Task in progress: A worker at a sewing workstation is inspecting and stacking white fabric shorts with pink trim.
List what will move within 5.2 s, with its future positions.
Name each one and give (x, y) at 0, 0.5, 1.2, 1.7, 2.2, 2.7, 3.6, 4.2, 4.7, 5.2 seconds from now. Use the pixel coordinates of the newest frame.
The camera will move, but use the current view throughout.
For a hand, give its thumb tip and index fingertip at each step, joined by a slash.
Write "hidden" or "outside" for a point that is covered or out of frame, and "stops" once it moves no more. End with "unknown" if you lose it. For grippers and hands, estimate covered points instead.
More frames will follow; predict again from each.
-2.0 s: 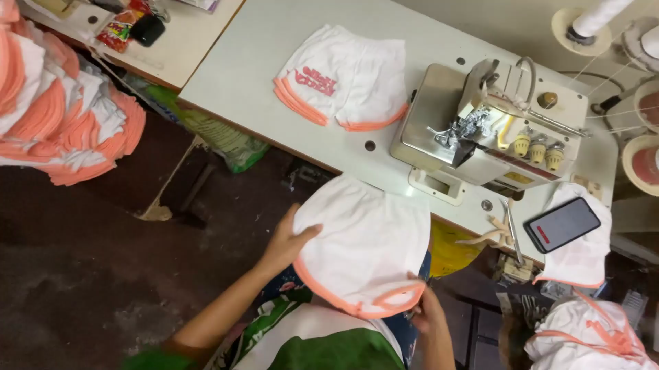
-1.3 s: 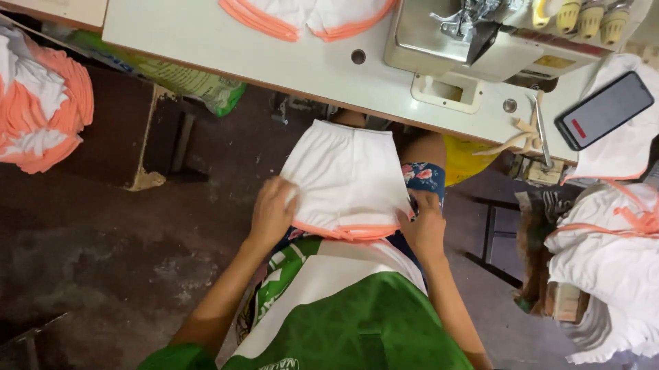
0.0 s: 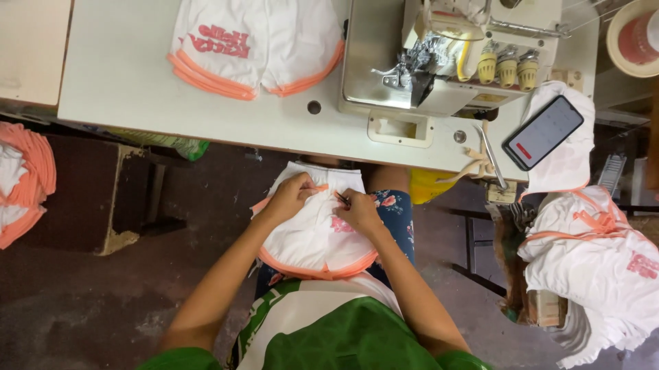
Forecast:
white shorts with pink trim: (317, 224) (322, 223) (314, 222) (318, 223) (317, 214) (316, 217) (329, 225) (363, 144) (360, 142) (365, 129)
dark metal thread snips: (341, 198) (355, 199) (347, 198) (351, 197) (357, 191) (353, 192) (375, 198) (451, 147) (448, 142) (443, 137)
left hand: (317, 192)/(311, 190) (312, 192)/(307, 188) (406, 232)/(414, 241) (325, 163)/(329, 168) (292, 148)/(294, 150) (367, 186)/(363, 189) (326, 189)/(321, 184) (395, 83)/(402, 82) (419, 116)/(417, 90) (384, 61)/(391, 49)
right hand: (339, 212)/(341, 202) (339, 201)/(342, 196) (337, 204)/(339, 198) (340, 203)/(342, 196) (344, 197)/(352, 196) (340, 197)/(342, 191) (357, 203)/(359, 199) (420, 142)/(428, 145) (423, 133)/(422, 135) (414, 127)/(417, 131)

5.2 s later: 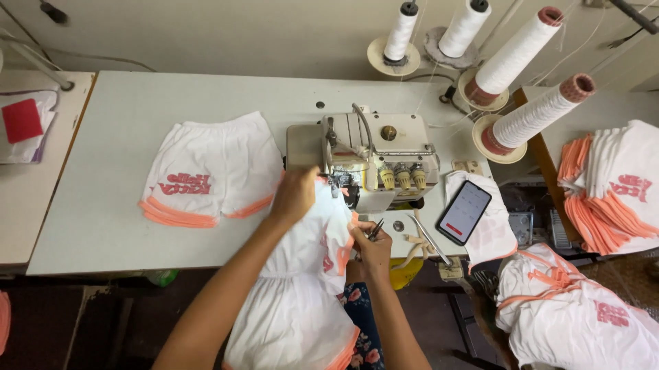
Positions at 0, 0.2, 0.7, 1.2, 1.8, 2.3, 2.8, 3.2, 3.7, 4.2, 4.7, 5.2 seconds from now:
white shorts with pink trim: (309, 234) (307, 232) (312, 232) (299, 226) (305, 173) (289, 163) (294, 219) (297, 223) (305, 223) (292, 209) (298, 238) (253, 302)
dark metal thread snips: (376, 230) (376, 229) (374, 227) (377, 225) (359, 218) (367, 228) (346, 229) (350, 236) (368, 235) (316, 209) (328, 200) (324, 246)
left hand: (313, 180)/(317, 171) (321, 172)/(319, 171) (315, 206)/(313, 205) (245, 235)/(238, 210) (293, 224)/(315, 212) (285, 172)/(246, 162) (278, 234)/(277, 239) (319, 211)/(323, 192) (327, 207)/(325, 185) (302, 186)/(305, 161) (296, 202)/(291, 194) (241, 294)/(245, 275)
right hand: (350, 226)/(354, 228) (351, 226)/(354, 228) (355, 217)/(351, 220) (357, 222)/(356, 224) (337, 211)/(340, 221) (350, 216)/(349, 238) (321, 222)/(324, 229) (320, 232)/(328, 233) (348, 229)/(352, 228) (310, 214)/(312, 211) (326, 209)/(323, 198) (301, 267)/(299, 259)

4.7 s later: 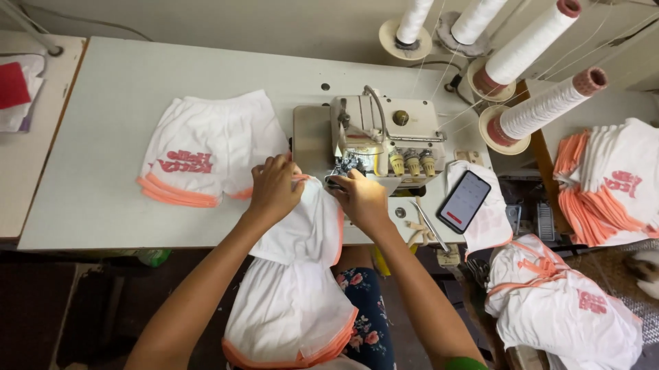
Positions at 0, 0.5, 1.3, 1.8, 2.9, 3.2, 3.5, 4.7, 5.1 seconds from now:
white shorts with pink trim: (304, 221) (256, 284) (194, 158) (203, 164) stops
white shorts with pink trim: (288, 309) (288, 309) (288, 309) (290, 307) (288, 310) (287, 305) (296, 258) (314, 216) (311, 217)
dark metal thread snips: (336, 184) (334, 229) (262, 211) (327, 343) (311, 270) (335, 265) (375, 250) (380, 217) (378, 216)
left hand: (303, 185)/(298, 177) (256, 273)/(258, 254) (153, 228)/(166, 206) (270, 363)/(267, 363) (278, 277)/(274, 275) (279, 270)/(274, 266) (309, 229)/(302, 225) (321, 158)/(320, 146) (318, 164)/(316, 168)
right hand: (334, 193)/(331, 182) (311, 249)/(308, 241) (261, 210)/(246, 197) (320, 352)/(314, 349) (300, 276)/(301, 271) (317, 272)/(320, 268) (340, 255)/(349, 254) (357, 211)/(360, 212) (355, 206)/(356, 207)

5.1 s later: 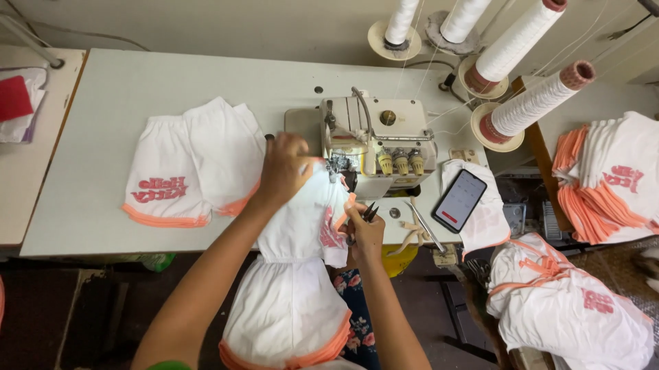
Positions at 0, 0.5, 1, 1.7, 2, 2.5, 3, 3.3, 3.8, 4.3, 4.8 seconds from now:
white shorts with pink trim: (306, 216) (300, 209) (285, 144) (286, 148) (283, 144) (294, 203) (302, 202) (292, 201) (296, 220) (273, 275) (175, 136)
dark metal thread snips: (370, 213) (369, 213) (360, 209) (356, 210) (358, 211) (349, 214) (358, 220) (313, 188) (330, 192) (334, 240) (254, 185)
left hand: (308, 162)/(306, 166) (340, 183)/(334, 181) (317, 218)/(331, 192) (281, 182)/(282, 164) (271, 143)/(273, 140) (312, 191)/(321, 177) (322, 188)/(321, 169) (304, 168)/(314, 142) (290, 187)/(286, 174) (274, 247)/(275, 244) (88, 193)/(95, 186)
right hand: (345, 203)/(347, 204) (346, 200)/(345, 205) (335, 204)/(335, 209) (335, 198)/(337, 213) (341, 197)/(333, 211) (320, 207)/(329, 206) (339, 212)/(344, 205) (303, 186)/(303, 182) (323, 200)/(320, 187) (308, 257)/(307, 242) (238, 182)/(224, 176)

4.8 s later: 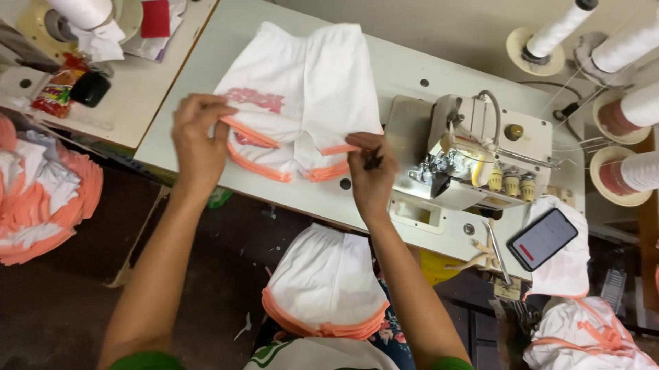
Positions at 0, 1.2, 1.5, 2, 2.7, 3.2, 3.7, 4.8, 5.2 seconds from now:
white shorts with pink trim: (304, 92) (304, 126) stops
white shorts with pink trim: (325, 277) (327, 285) (327, 285) (326, 284) (335, 278) (383, 235) (378, 207) (393, 205) (383, 202)
dark metal thread snips: (373, 160) (362, 257) (364, 260) (364, 262) (389, 258) (473, 254) (450, 238) (457, 227) (452, 226)
left hand: (226, 123)/(235, 119) (328, 254)/(329, 246) (329, 254)/(327, 249) (331, 252)/(332, 249) (341, 246)/(339, 241) (410, 200)/(409, 197) (429, 202)/(431, 185) (404, 153)/(401, 158) (440, 196)/(434, 190)
right hand: (356, 153)/(350, 143) (353, 260)/(355, 253) (355, 261)/(356, 256) (353, 263)/(356, 253) (372, 261)/(375, 256) (426, 245)/(434, 242) (426, 226)/(426, 225) (440, 208)/(433, 210) (438, 207)/(430, 209)

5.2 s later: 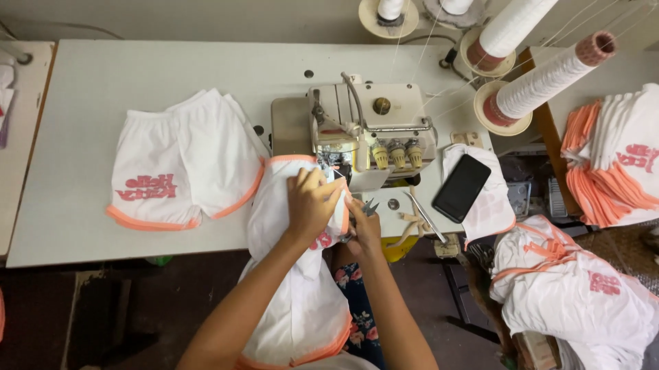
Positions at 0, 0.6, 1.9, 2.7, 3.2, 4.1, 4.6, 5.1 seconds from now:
stack of white shorts with pink trim: (297, 313) (297, 313) (297, 313) (297, 313) (297, 313) (297, 313) (297, 313) (282, 304)
white shorts with pink trim: (293, 211) (287, 157) (290, 199) (292, 201) (284, 218) (233, 261) (182, 162) (190, 174)
dark metal thread snips: (369, 209) (360, 212) (344, 209) (334, 214) (324, 245) (307, 203) (237, 211) (316, 337)
left hand: (340, 187)/(333, 183) (317, 214)/(329, 191) (271, 212)/(276, 216) (310, 177)/(312, 160) (287, 199)/(285, 172) (156, 253)/(164, 230) (104, 234)/(106, 219) (257, 359)/(254, 357)
right hand: (348, 196)/(345, 198) (333, 205)/(334, 207) (323, 201)/(320, 209) (319, 205)/(324, 201) (310, 242)/(309, 226) (285, 216)/(285, 209) (232, 211)/(221, 204) (309, 345)/(305, 342)

